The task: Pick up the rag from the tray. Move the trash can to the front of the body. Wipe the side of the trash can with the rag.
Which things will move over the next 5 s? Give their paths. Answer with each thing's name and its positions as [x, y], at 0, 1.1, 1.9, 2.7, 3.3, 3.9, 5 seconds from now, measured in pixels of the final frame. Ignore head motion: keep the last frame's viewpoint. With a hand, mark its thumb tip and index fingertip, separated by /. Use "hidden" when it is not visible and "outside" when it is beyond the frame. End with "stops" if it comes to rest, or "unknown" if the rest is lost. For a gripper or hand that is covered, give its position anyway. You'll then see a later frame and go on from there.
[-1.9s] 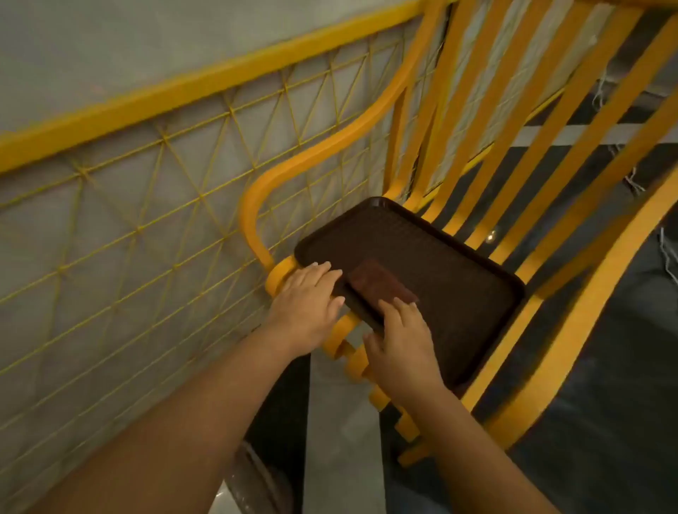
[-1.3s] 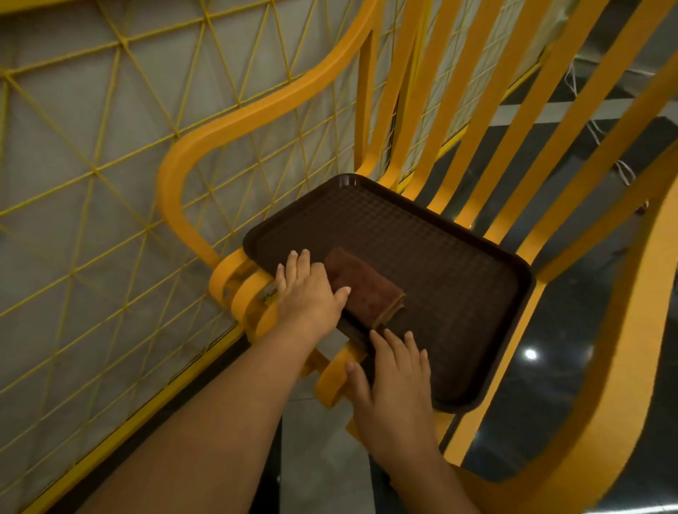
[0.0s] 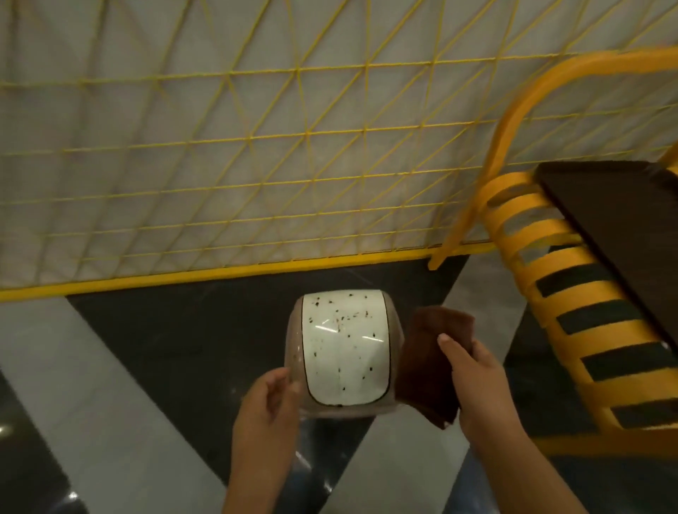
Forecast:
dark brown rag: [432, 364] [391, 415] [379, 386] [379, 413] [359, 443] [361, 446] [353, 443]
small trash can with white swing lid: [344, 353] [324, 347] [327, 349] [325, 346] [323, 343] [327, 342] [320, 340]
left hand: [301, 380]/[298, 369] [328, 409]/[321, 400] [344, 416]/[335, 400] [345, 415]/[340, 399] [344, 412]/[338, 407] [346, 412]/[338, 409] [336, 413]/[316, 403]
right hand: [442, 333]/[443, 327] [395, 391]/[390, 379] [372, 379]/[374, 365] [378, 385]/[379, 379] [357, 418]/[356, 413] [364, 416]/[363, 413] [362, 408]/[362, 407]

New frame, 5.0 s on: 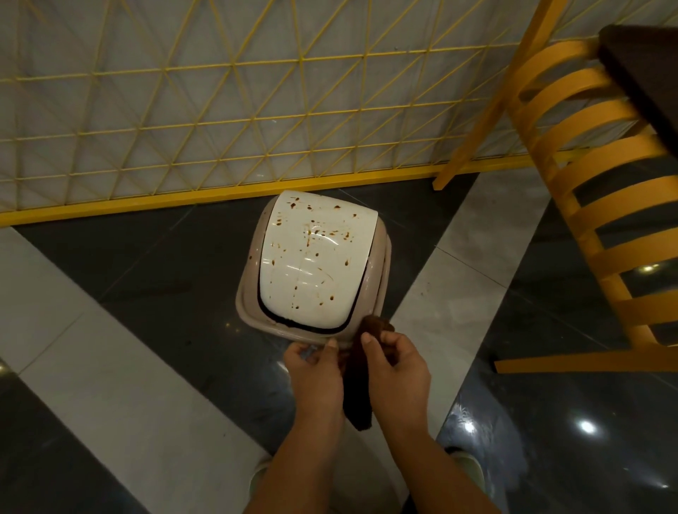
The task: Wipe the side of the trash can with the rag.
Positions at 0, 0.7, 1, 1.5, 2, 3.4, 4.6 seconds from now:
dark brown rag: [360, 371] [386, 335] [371, 376] [349, 376] [362, 358] [339, 342] [369, 361]
left hand: [339, 340]/[315, 331] [334, 342]/[314, 327] [336, 341]/[321, 326] [321, 341]/[304, 329] [322, 340]/[308, 326] [314, 338]/[300, 325] [307, 337]/[289, 330]
right hand: [369, 335]/[369, 333] [387, 284]/[386, 288] [374, 331]/[373, 331] [363, 329]/[374, 323] [374, 305]/[369, 303] [352, 312]/[363, 287] [389, 322]/[390, 308]

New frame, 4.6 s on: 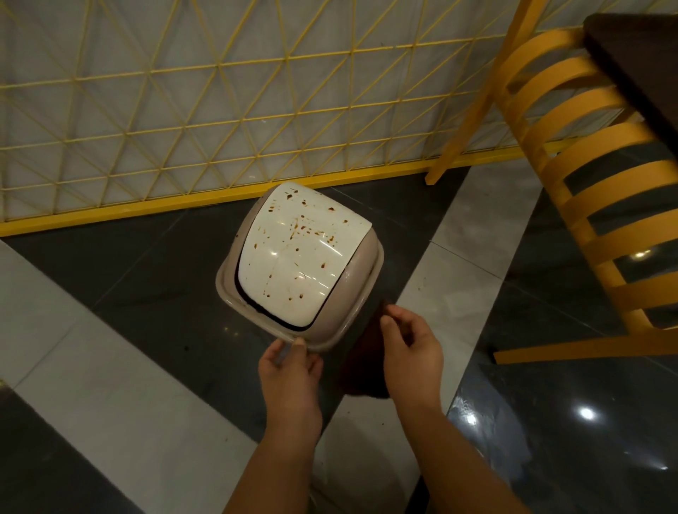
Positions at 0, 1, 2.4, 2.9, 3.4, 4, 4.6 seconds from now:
dark brown rag: [368, 358] [361, 319] [377, 267] [378, 276] [329, 375] [365, 365] [368, 259]
left hand: [305, 337]/[286, 331] [318, 343]/[304, 326] [316, 340]/[298, 325] [318, 340]/[300, 326] [316, 343]/[299, 328] [313, 341]/[295, 326] [315, 339]/[293, 325]
right hand: [386, 318]/[387, 304] [375, 284]/[377, 281] [381, 260]/[385, 240] [384, 259]/[379, 243] [334, 350]/[323, 337] [373, 335]/[367, 316] [378, 250]/[383, 222]

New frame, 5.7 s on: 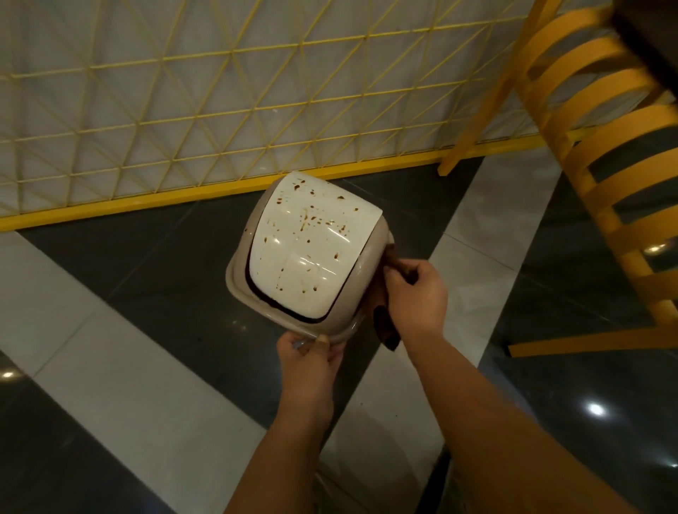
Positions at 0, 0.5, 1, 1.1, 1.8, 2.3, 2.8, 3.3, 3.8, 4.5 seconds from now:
dark brown rag: [381, 299] [352, 326] [381, 290] [378, 299] [356, 329] [367, 323] [366, 353] [360, 343] [356, 365] [366, 360]
small trash can with white swing lid: [310, 255] [307, 253] [307, 252] [308, 253] [321, 255] [326, 256] [315, 265] stops
left hand: [329, 332]/[310, 318] [329, 330]/[316, 320] [329, 332]/[311, 315] [319, 331]/[300, 317] [302, 334]/[302, 327] [304, 335]/[303, 325] [321, 337]/[316, 328] [338, 333]/[315, 324] stops
right hand: [389, 268]/[390, 262] [360, 305]/[366, 291] [383, 264]/[387, 264] [382, 270]/[384, 272] [371, 299]/[380, 293] [385, 300]/[391, 295] [379, 326]/[375, 320] [363, 331]/[372, 309] [362, 344]/[365, 331] [378, 341]/[375, 323]

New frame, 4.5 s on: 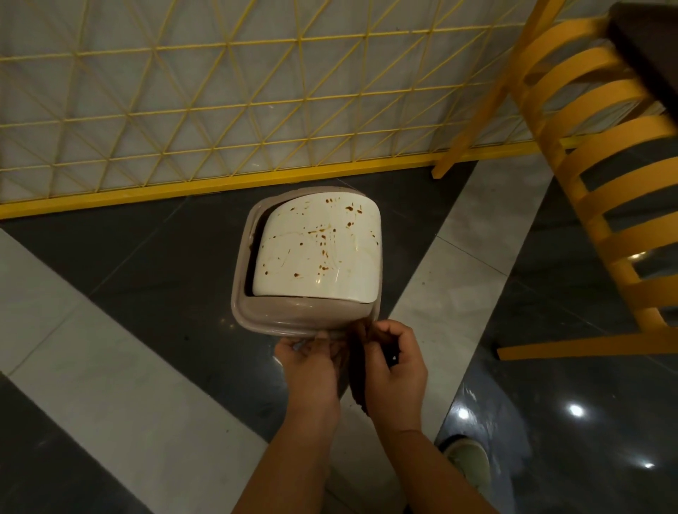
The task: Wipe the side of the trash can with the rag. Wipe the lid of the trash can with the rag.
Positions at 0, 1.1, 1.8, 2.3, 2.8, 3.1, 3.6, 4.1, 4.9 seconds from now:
dark brown rag: [359, 362] [356, 332] [323, 373] [367, 353] [409, 298] [396, 305] [382, 305] [363, 323] [380, 291]
small trash can with white swing lid: [309, 261] [290, 267] [293, 267] [299, 273] [310, 292] [313, 292] [312, 290] [314, 285] [312, 283]
left hand: [330, 331]/[307, 317] [284, 335]/[271, 328] [289, 339]/[279, 327] [292, 350]/[283, 334] [323, 351]/[253, 288] [349, 354]/[282, 285] [335, 345]/[280, 285] [340, 336]/[284, 280] [341, 338]/[285, 282]
right hand: [372, 343]/[369, 325] [360, 303]/[360, 297] [332, 340]/[334, 336] [379, 318]/[379, 312] [417, 269]/[422, 245] [397, 278]/[408, 255] [381, 294]/[385, 276] [360, 321]/[358, 302] [386, 268]/[389, 255]

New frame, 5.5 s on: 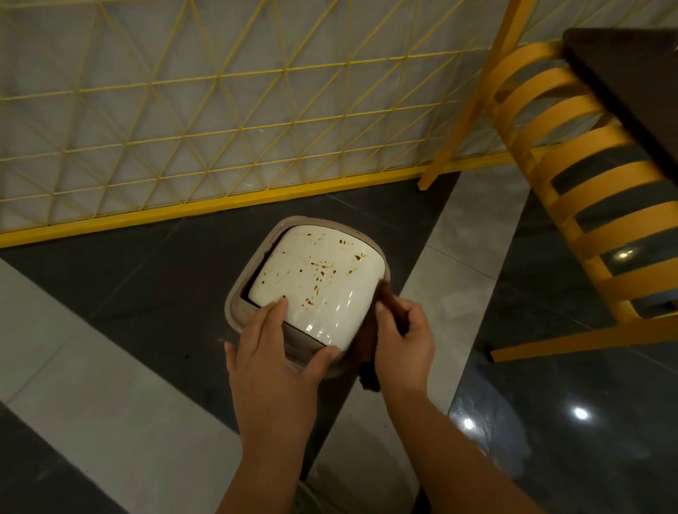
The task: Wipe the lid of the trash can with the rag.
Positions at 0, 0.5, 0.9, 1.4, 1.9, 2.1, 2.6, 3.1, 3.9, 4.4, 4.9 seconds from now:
dark brown rag: [371, 332] [358, 349] [370, 350] [394, 298] [359, 243] [319, 302] [300, 318] [311, 283] [323, 302] [317, 304] [320, 284]
small trash can with white swing lid: [308, 294] [307, 291] [308, 283] [305, 282] [302, 282] [301, 281] [298, 284] stops
left hand: [335, 345]/[280, 292] [333, 345]/[283, 293] [353, 337]/[293, 285] [347, 322]/[278, 283] [348, 320]/[267, 284] [336, 323]/[263, 281] [324, 329]/[260, 279] stops
right hand: [378, 303]/[381, 295] [368, 324]/[369, 313] [373, 331]/[374, 318] [390, 293]/[396, 266] [366, 248]/[356, 229] [334, 316]/[323, 296] [317, 342]/[302, 315] [319, 297]/[309, 278] [331, 321]/[322, 301] [330, 311]/[318, 301] [327, 306]/[318, 284]

